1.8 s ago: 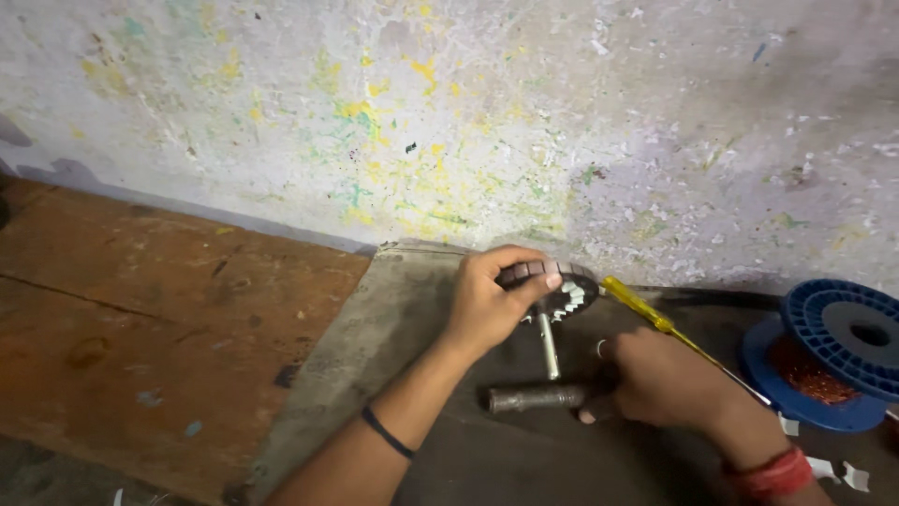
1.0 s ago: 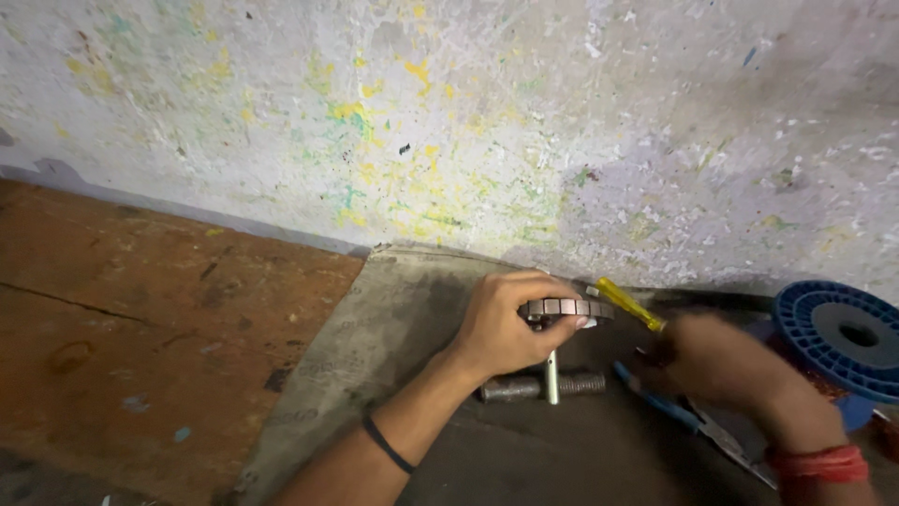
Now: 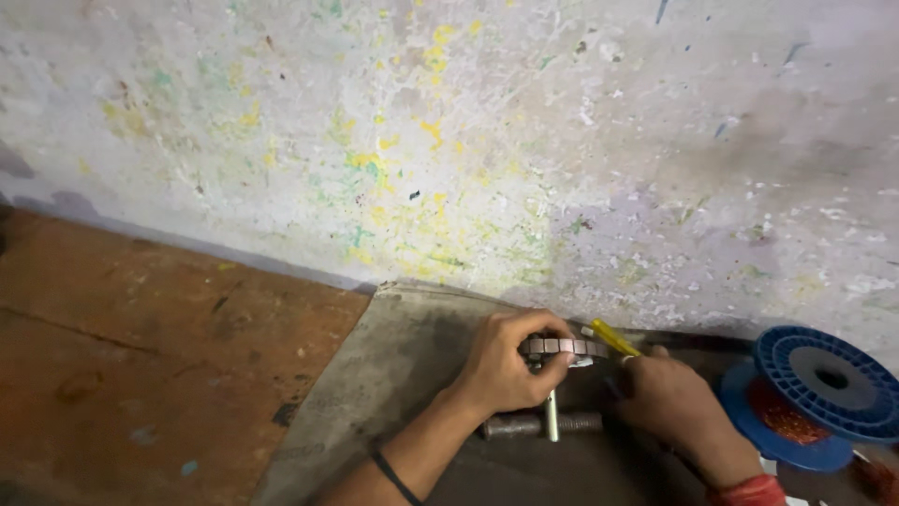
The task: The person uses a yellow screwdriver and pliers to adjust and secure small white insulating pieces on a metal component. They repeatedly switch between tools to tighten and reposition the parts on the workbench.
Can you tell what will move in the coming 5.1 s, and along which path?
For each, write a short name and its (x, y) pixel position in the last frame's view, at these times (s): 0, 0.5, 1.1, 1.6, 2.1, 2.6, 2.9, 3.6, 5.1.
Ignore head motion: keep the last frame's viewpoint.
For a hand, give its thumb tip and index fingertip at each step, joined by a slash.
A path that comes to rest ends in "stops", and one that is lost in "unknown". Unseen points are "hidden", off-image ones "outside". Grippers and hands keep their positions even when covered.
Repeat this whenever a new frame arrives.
blue-handled needle-nose pliers: (673, 443) (654, 424) (676, 319) (622, 310) (609, 318) (608, 330) (607, 336) (601, 331) (620, 340)
left hand: (567, 355)/(567, 338) (572, 354)/(571, 336) (572, 357)/(575, 334) (587, 364)/(580, 319) (578, 361)/(576, 324) (583, 362)/(580, 328) (579, 363)/(583, 331) (582, 363)/(577, 333) (577, 369)/(585, 332)
right hand: (619, 402)/(633, 379) (653, 331)/(633, 350) (745, 204)/(674, 205) (745, 227)/(688, 219) (689, 261)/(682, 204) (686, 294)/(675, 239) (690, 329)/(683, 259) (673, 333)/(657, 232) (705, 345)/(709, 281)

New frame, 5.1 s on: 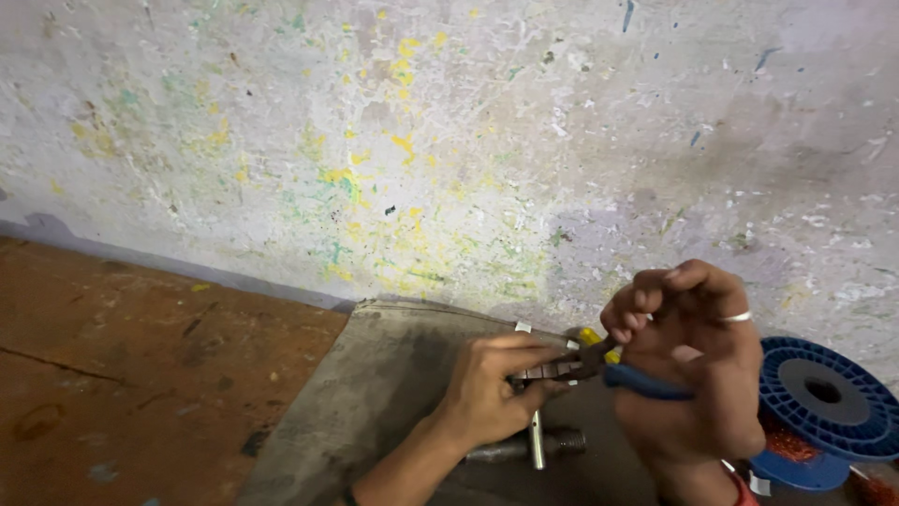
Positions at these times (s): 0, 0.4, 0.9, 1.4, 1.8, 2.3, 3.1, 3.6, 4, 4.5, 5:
blue-handled needle-nose pliers: (591, 361) (606, 346) (597, 345) (621, 339) (620, 337) (622, 335) (626, 340) (597, 342) (593, 361) (610, 377) (723, 346)
right hand: (678, 363)/(680, 298) (669, 354)/(692, 269) (666, 365)/(680, 289) (697, 328)/(714, 265) (683, 365)/(699, 294) (675, 364)/(681, 288) (673, 374)/(671, 310) (658, 387)/(654, 316) (668, 391)/(674, 348) (719, 366)/(723, 318) (678, 329)/(676, 328)

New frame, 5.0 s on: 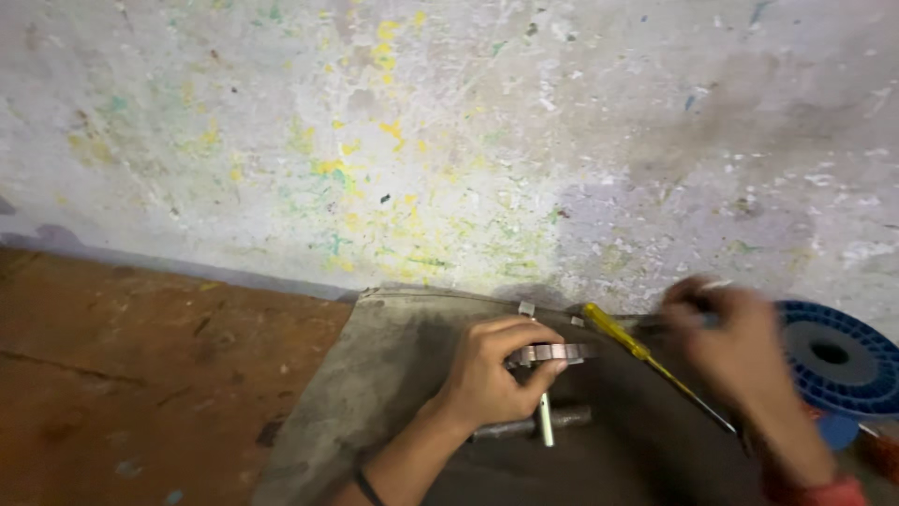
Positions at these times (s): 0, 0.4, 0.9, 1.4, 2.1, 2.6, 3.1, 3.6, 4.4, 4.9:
blue-handled needle-nose pliers: (709, 320) (667, 454) stops
yellow screwdriver: (641, 353) (641, 353) (645, 261) (668, 265) (667, 274) (671, 282) (682, 288) (687, 292) (698, 303) (697, 303)
right hand: (673, 306)/(671, 305) (669, 365)/(678, 363) (655, 311)/(658, 309) (600, 324)/(627, 292) (587, 332)/(604, 314) (584, 332)/(603, 313) (591, 329)/(612, 316) (591, 329)/(612, 319) stops

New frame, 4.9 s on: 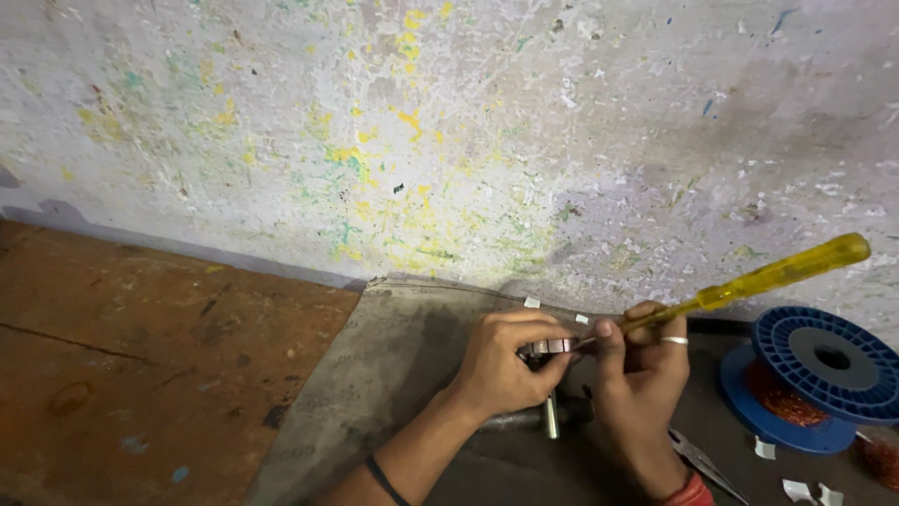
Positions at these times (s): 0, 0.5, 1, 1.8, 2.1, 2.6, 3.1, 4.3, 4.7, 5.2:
yellow screwdriver: (712, 298) (713, 302) (716, 309) (707, 303) (709, 306) (708, 307) (709, 307) (711, 306) (723, 308) (690, 334)

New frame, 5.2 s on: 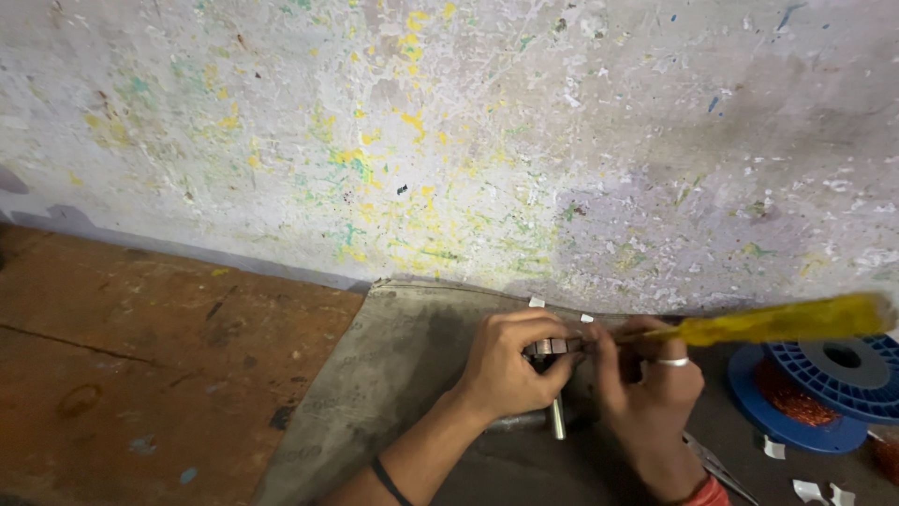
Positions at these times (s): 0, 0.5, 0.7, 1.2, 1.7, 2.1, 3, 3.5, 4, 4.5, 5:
yellow screwdriver: (697, 332) (713, 325) (705, 332) (714, 325) (701, 288) (695, 272) (695, 290) (705, 319) (695, 303) (673, 289) (745, 272)
right hand: (600, 332)/(627, 329) (605, 326)/(625, 324) (604, 327)/(622, 326) (606, 327)/(620, 324) (603, 321)/(603, 319) (608, 320)/(595, 316) (604, 328)/(595, 331) (600, 332)/(593, 331) (603, 332)/(598, 333) (596, 329)/(592, 331) (713, 317)/(697, 312)

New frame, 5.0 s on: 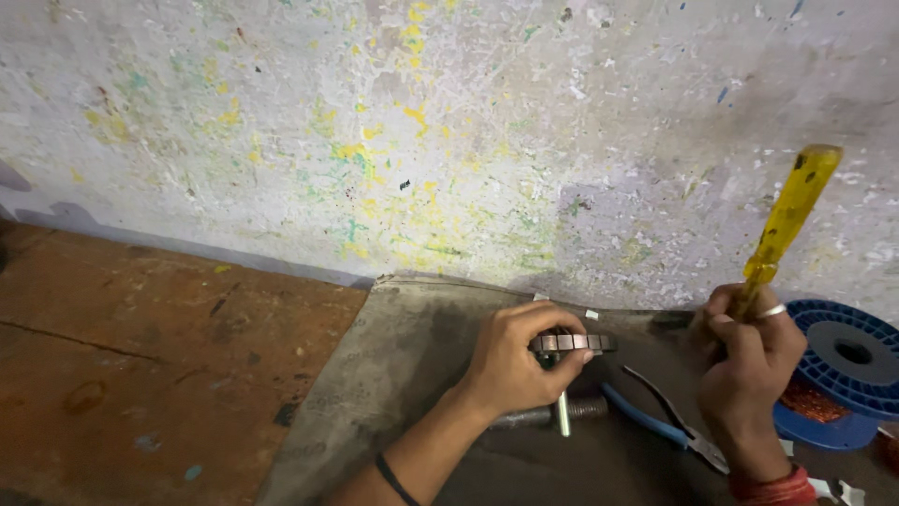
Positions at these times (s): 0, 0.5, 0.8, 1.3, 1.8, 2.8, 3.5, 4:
round metal stator with shaft: (570, 349) (576, 352) (574, 349) (572, 350) (573, 353) (568, 331) stops
blue-handled needle-nose pliers: (694, 441) (694, 441) (694, 441) (683, 438) (708, 370) (675, 293) (652, 273) (639, 276)
yellow screwdriver: (760, 270) (685, 319) (668, 350) stops
left hand: (582, 352)/(578, 334) (577, 357)/(572, 337) (577, 354)/(572, 337) (579, 357)/(572, 338) (584, 358)/(574, 339) (575, 330)/(572, 302) (580, 330)/(576, 302) (577, 323)/(573, 292)
right hand: (726, 316)/(709, 311) (699, 340)/(708, 335) (677, 369)/(681, 353) (639, 430)/(635, 389) (690, 307)/(674, 291) (693, 247)/(661, 170) (682, 237)/(623, 212) (670, 238)/(621, 201)

